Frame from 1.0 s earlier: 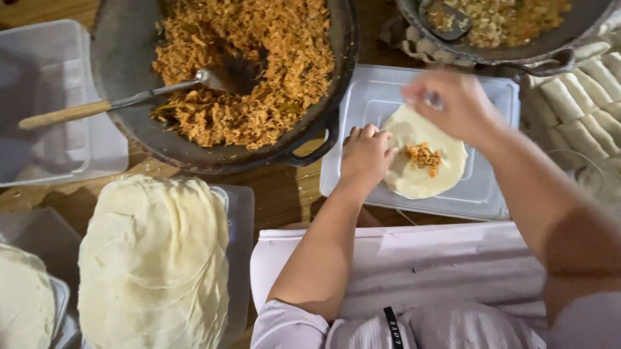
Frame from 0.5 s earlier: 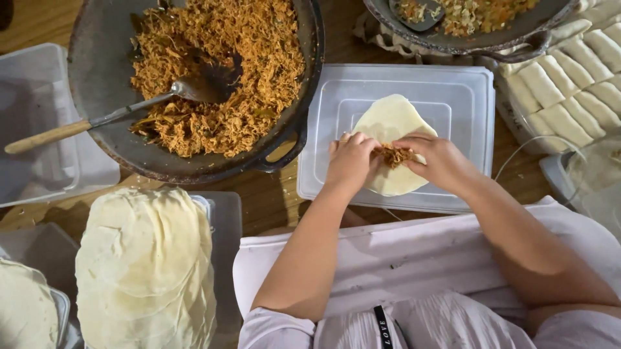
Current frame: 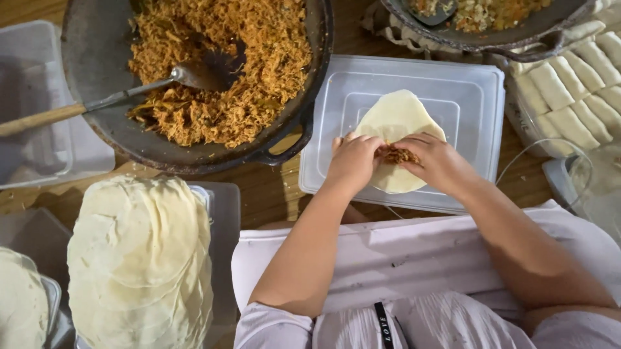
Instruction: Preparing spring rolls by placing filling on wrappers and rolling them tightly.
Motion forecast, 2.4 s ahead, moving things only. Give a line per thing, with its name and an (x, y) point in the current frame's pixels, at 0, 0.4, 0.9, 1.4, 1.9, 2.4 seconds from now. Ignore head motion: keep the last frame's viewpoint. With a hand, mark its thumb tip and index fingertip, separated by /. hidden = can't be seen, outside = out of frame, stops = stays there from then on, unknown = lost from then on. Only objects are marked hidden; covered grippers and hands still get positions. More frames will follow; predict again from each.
pinch of orange shredded filling: hidden hidden hidden (261, 83) (407, 152) (427, 150)
left hand: (380, 158)/(382, 150) (367, 154)/(368, 144) (348, 153)/(354, 141) (365, 153)/(361, 144) (387, 156)/(385, 141) (409, 165)/(405, 157)
right hand: (403, 167)/(397, 146) (303, 105)/(299, 100) (267, 101)/(270, 98) (268, 91)/(264, 85) (410, 153)/(408, 147) (433, 152)/(429, 145)

